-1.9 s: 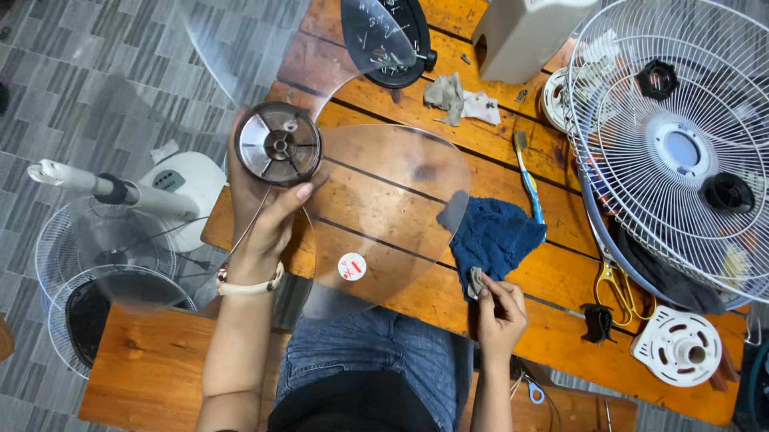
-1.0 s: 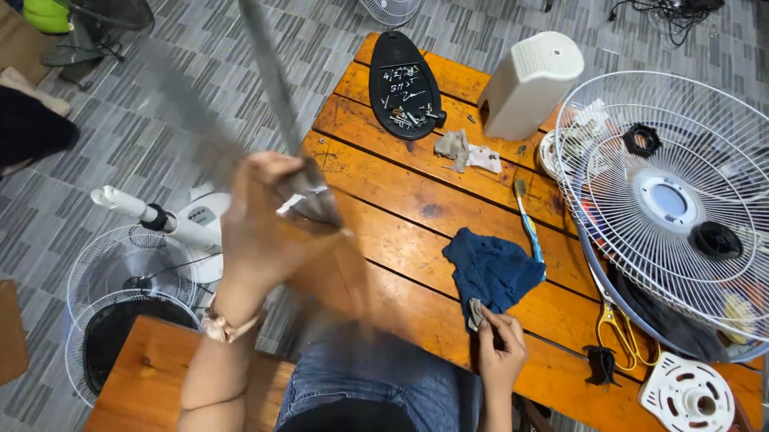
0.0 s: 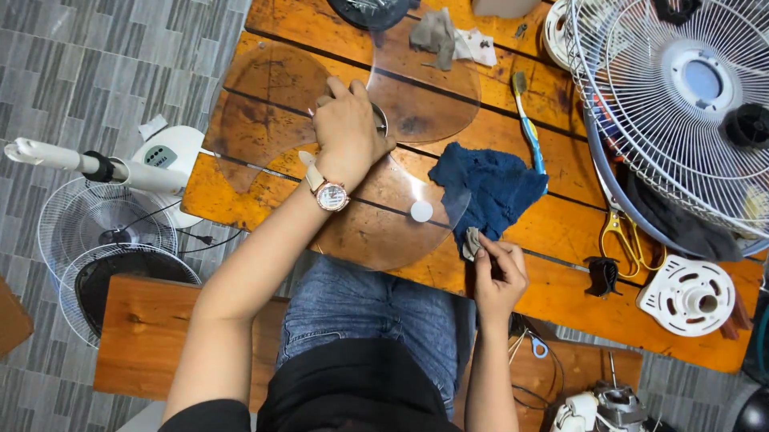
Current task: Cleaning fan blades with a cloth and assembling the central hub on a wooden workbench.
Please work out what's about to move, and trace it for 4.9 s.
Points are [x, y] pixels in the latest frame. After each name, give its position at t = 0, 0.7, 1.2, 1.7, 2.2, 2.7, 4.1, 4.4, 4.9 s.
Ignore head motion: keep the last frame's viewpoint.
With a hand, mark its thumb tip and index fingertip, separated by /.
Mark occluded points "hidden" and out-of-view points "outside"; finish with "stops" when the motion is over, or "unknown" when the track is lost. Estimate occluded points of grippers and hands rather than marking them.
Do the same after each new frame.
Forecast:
dark blue cloth: [488, 188] [488, 188] [488, 188] [488, 188] [488, 188] [488, 188] [482, 210] [479, 213] [476, 207]
small grey wiping rag: [471, 242] [471, 254] [404, 224] [432, 231] [421, 231] [455, 217] [579, 173] stops
left hand: [396, 140]/[353, 100] [337, 203]/[342, 177] [372, 172]/[334, 126] [387, 160]/[339, 97] [389, 163]/[349, 109] [386, 165]/[348, 109] stops
right hand: [484, 249]/[482, 237] [480, 264]/[486, 251] [416, 232]/[409, 225] [444, 237]/[443, 231] [428, 241]/[429, 242] [461, 220]/[464, 219] [503, 276]/[507, 277] [453, 257]/[470, 247] [465, 238]/[478, 220]

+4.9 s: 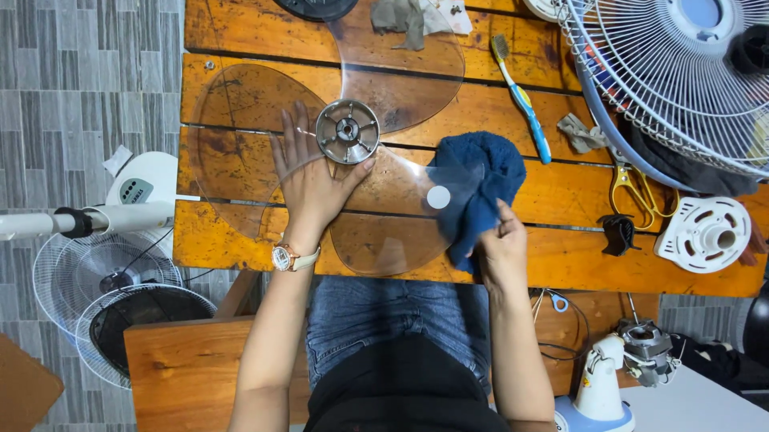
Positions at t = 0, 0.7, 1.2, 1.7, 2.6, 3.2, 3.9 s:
translucent three-blade fan propeller: [347, 131] [352, 148] [357, 135] stops
small grey wiping rag: [582, 133] [582, 133] [582, 133] [582, 133] [582, 133] [579, 130] [490, 183]
left hand: [374, 164]/[318, 113] [368, 213]/[336, 182] [438, 173]/[428, 170] [439, 174]/[429, 175] [440, 176]/[431, 176] [392, 172]/[391, 167] [395, 154]/[359, 108]
right hand: [473, 222]/[482, 201] [490, 206]/[479, 216] [472, 228]/[512, 177] [471, 199]/[474, 202] [495, 155]/[488, 169] [580, 156]/[593, 136] [501, 193]/[496, 189]

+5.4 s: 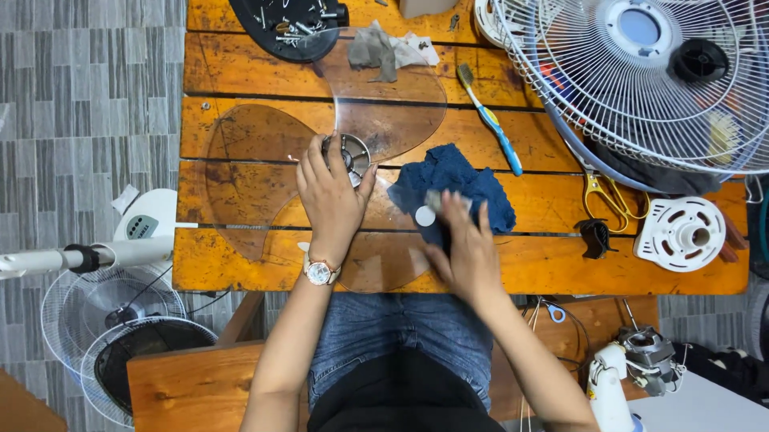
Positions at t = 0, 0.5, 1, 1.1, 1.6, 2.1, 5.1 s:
translucent three-blade fan propeller: [344, 161] [345, 162] [344, 163] [345, 164] [345, 162] [345, 161] [339, 185]
small grey wiping rag: [442, 202] [434, 207] [423, 209] [426, 198] [418, 219] [425, 237] [558, 241]
left hand: [378, 165]/[336, 136] [378, 166]/[338, 137] [377, 169]/[336, 140] [379, 169]/[337, 140] [379, 169]/[338, 140] [379, 168]/[339, 138] [303, 345]/[274, 290]
right hand: [421, 245]/[443, 196] [411, 255]/[434, 205] [404, 260]/[419, 213] [401, 246]/[419, 199] [401, 269]/[410, 222] [399, 287]/[416, 239] [561, 253]/[571, 235]

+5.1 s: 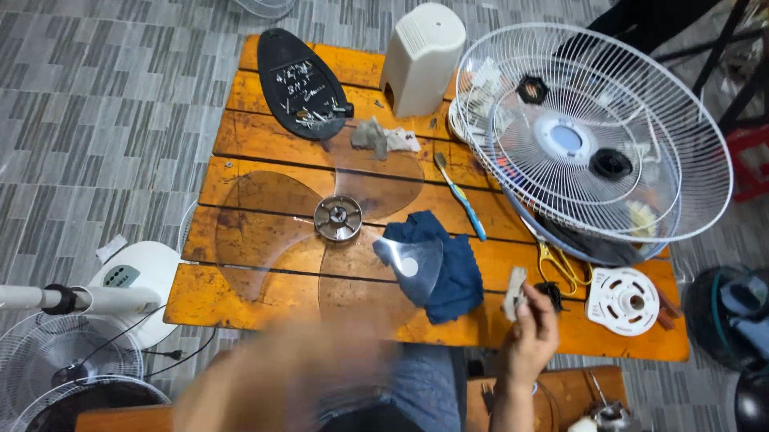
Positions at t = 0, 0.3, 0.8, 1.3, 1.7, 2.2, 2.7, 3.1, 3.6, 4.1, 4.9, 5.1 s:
small grey wiping rag: [515, 292] [445, 280] [404, 288] [438, 265] [436, 249] [388, 250] [386, 262] [384, 265] [393, 253] [401, 240] [382, 250] [390, 265]
left hand: [294, 349]/[275, 299] [359, 237]/[360, 224] [362, 236]/[337, 202] [369, 234]/[332, 199] stops
right hand: [519, 303]/[526, 288] [462, 290]/[454, 277] [393, 328]/[398, 299] [417, 305]/[425, 274] [405, 292]/[422, 255] [366, 305]/[380, 261] [370, 311]/[381, 269] [369, 315]/[380, 271] [373, 299]/[384, 259] [366, 287]/[388, 246] [361, 296]/[375, 251] [339, 305]/[361, 253]

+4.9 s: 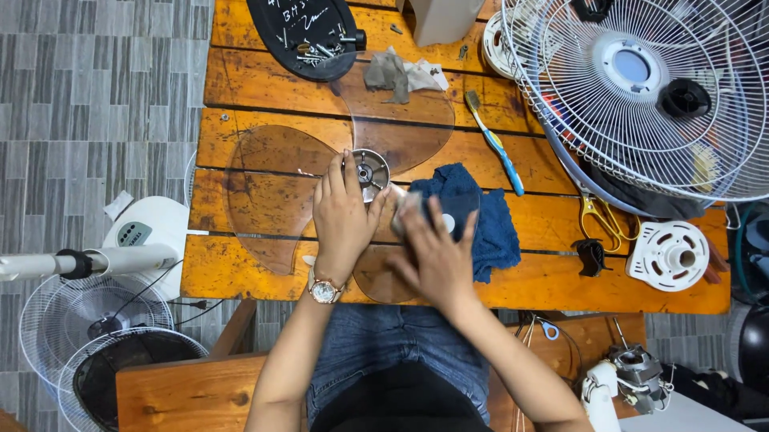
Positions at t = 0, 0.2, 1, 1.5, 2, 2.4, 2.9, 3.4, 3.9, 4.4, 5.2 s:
translucent three-blade fan propeller: [364, 175] [364, 175] [363, 174] [368, 174] [371, 172] [362, 193] [340, 296] [338, 303] [346, 337] [346, 273] [308, 215]
small grey wiping rag: [406, 209] [415, 224] [448, 284] [468, 319] [443, 323] [473, 372] [480, 370] [469, 363] [468, 365] [460, 308] [497, 228]
left hand: [390, 190]/[349, 154] [390, 190]/[350, 154] [374, 205]/[351, 156] [379, 247]/[374, 226] [371, 243]/[356, 211] [397, 306]/[366, 210] outside/[475, 277] [330, 247]/[419, 255] [326, 317]/[363, 226] [376, 318]/[305, 211] [337, 222]/[331, 197]
right hand: [384, 259]/[398, 210] [361, 268]/[382, 212] [321, 283]/[341, 239] [474, 288]/[473, 283] [452, 286]/[453, 274] [495, 343]/[499, 320] [513, 352]/[510, 344] [498, 338]/[498, 331] [490, 332]/[486, 326] [474, 280]/[478, 277] [503, 236]/[512, 222]

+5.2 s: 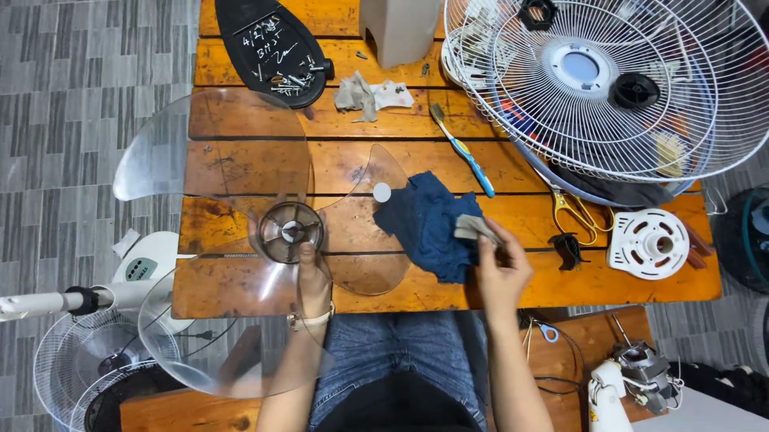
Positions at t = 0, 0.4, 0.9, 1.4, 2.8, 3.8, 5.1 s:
translucent three-blade fan propeller: [292, 232] [293, 228] [292, 230] [292, 230] [297, 229] [233, 207] [319, 212]
small grey wiping rag: [473, 229] [386, 213] [375, 229] [372, 249] [372, 204] [444, 263] [404, 250]
left hand: [320, 236]/[314, 213] [300, 232]/[299, 209] [301, 234]/[298, 213] [294, 236]/[298, 212] [306, 230]/[265, 217] [226, 224]/[224, 184] [337, 220]/[293, 193]
right hand: [481, 236]/[487, 222] [376, 248]/[376, 224] [358, 277]/[368, 233] [347, 297]/[366, 248] [347, 250]/[363, 203] [413, 300]/[449, 268] [385, 306]/[399, 260]

